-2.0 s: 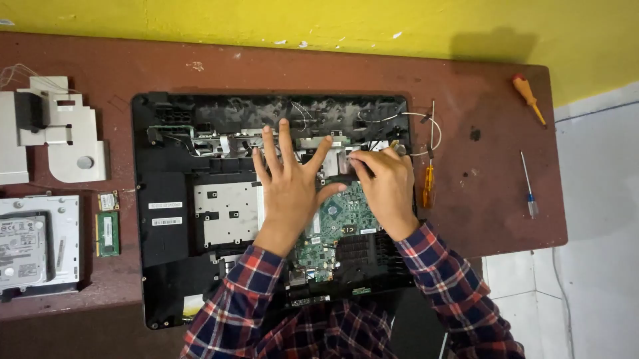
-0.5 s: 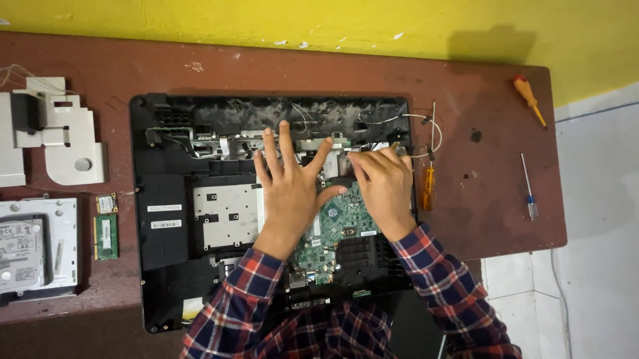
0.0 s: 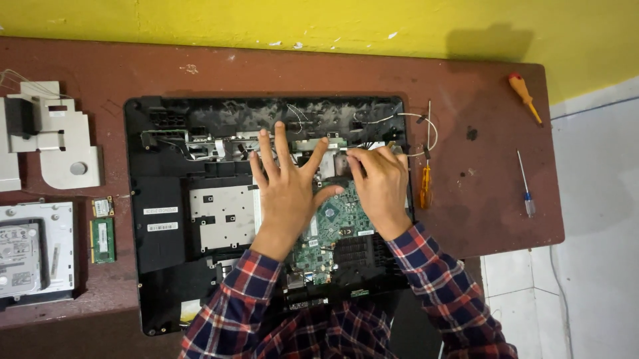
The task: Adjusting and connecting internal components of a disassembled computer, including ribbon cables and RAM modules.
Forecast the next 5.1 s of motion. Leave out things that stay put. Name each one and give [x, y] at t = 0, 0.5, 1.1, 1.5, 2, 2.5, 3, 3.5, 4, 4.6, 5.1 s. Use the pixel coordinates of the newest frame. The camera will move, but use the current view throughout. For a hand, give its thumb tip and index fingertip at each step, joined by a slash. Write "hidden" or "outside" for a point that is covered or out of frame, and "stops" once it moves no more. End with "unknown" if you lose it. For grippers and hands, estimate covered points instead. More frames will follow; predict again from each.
right hand: [352, 158]/[349, 155] [351, 158]/[349, 153] [347, 153]/[347, 151] [348, 153]/[348, 151] [348, 153]/[346, 150] [348, 151]/[346, 152] [354, 163]/[357, 148] [374, 157]/[371, 144] [391, 152]/[371, 144] [396, 149]/[399, 133] [402, 142]/[408, 129]

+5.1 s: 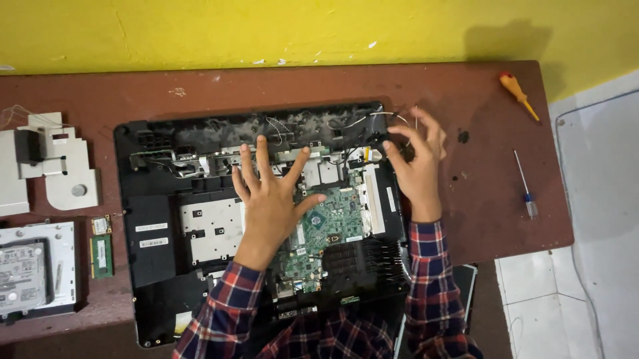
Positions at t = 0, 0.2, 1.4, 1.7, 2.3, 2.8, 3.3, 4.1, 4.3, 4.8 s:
left hand: [325, 200]/[306, 149] [326, 200]/[307, 149] [323, 208]/[285, 148] [315, 244]/[274, 194] [320, 260]/[295, 218] [318, 257]/[296, 219] [318, 257]/[295, 219] [245, 267]/[227, 260] [141, 277]/[119, 276] [60, 241]/[51, 238]
right hand: [385, 144]/[390, 131] [397, 136]/[401, 132] [373, 211]/[373, 190] [427, 242]/[428, 232] [420, 236]/[415, 229] [414, 237]/[413, 227] [414, 235]/[412, 226] [412, 235]/[411, 225] [417, 233]/[416, 224] [420, 230]/[420, 220]

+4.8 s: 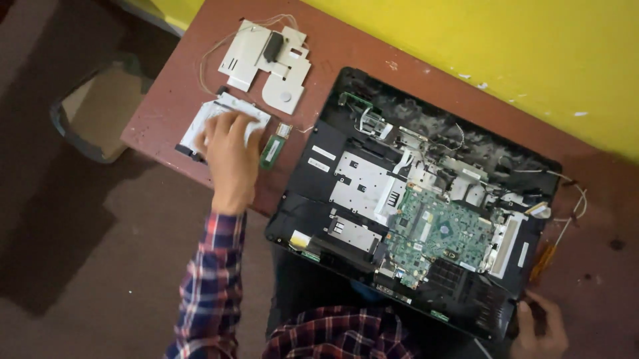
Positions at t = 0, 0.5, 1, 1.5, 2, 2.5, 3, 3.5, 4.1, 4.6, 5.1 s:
silver coin cell battery: [286, 97] [279, 95] [363, 184] [452, 279] [468, 267] [458, 252] [465, 251] [461, 250] stops
left hand: [259, 129]/[257, 123] [275, 97]/[282, 93] [352, 183]/[352, 171] [438, 279]/[444, 269] [440, 279]/[441, 258] [443, 286]/[447, 242] stops
right hand: [524, 302]/[529, 294] [520, 300]/[526, 294] [554, 318]/[548, 314] [454, 284]/[458, 279] [464, 265]/[471, 263] [461, 255]/[471, 246] [468, 254]/[479, 241] [465, 250]/[472, 236] [463, 252]/[468, 241] [460, 251]/[465, 239] [451, 249]/[458, 244]

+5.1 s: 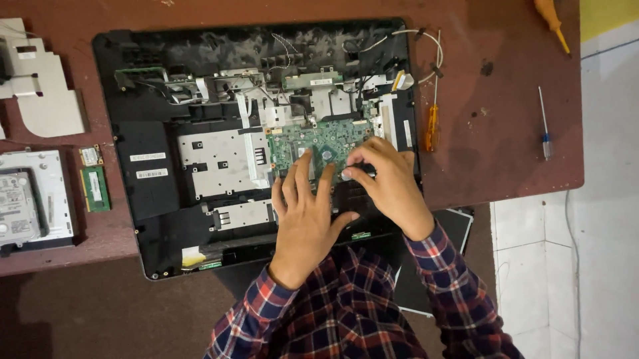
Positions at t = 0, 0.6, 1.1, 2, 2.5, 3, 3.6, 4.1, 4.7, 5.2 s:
right hand: [344, 174]/[347, 166] [347, 177]/[349, 172] [348, 182]/[348, 171] [348, 182]/[345, 167] [350, 182]/[350, 177] [352, 182]/[349, 181] [348, 180]/[340, 162] [353, 178]/[345, 168] [355, 178]/[349, 173] [354, 181]/[347, 168]

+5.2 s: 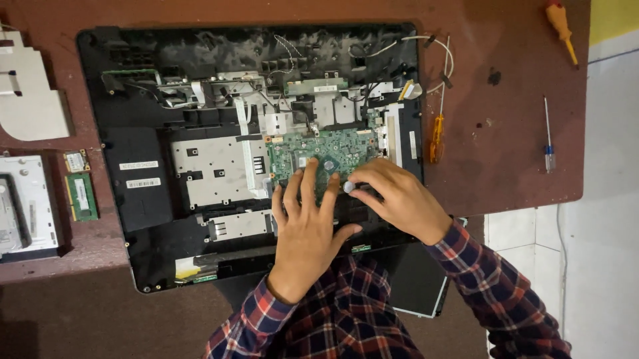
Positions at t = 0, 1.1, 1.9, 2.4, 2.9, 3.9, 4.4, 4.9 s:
left hand: [357, 230]/[335, 176] [357, 229]/[337, 178] [358, 222]/[336, 178] [355, 228]/[334, 178] [355, 227]/[334, 178] [350, 230]/[347, 188] [343, 224]/[343, 190] [340, 213]/[341, 189]

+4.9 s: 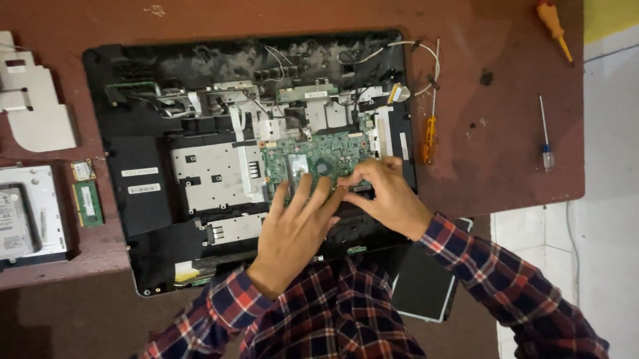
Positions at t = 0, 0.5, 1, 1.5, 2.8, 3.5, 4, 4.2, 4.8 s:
left hand: [337, 216]/[337, 192] [324, 220]/[306, 192] [326, 222]/[301, 187] [326, 222]/[300, 184] stops
right hand: [346, 196]/[355, 181] [345, 195]/[344, 181] [339, 198]/[345, 185] [342, 201]/[342, 178] [344, 199]/[337, 183] [340, 200]/[341, 185] stops

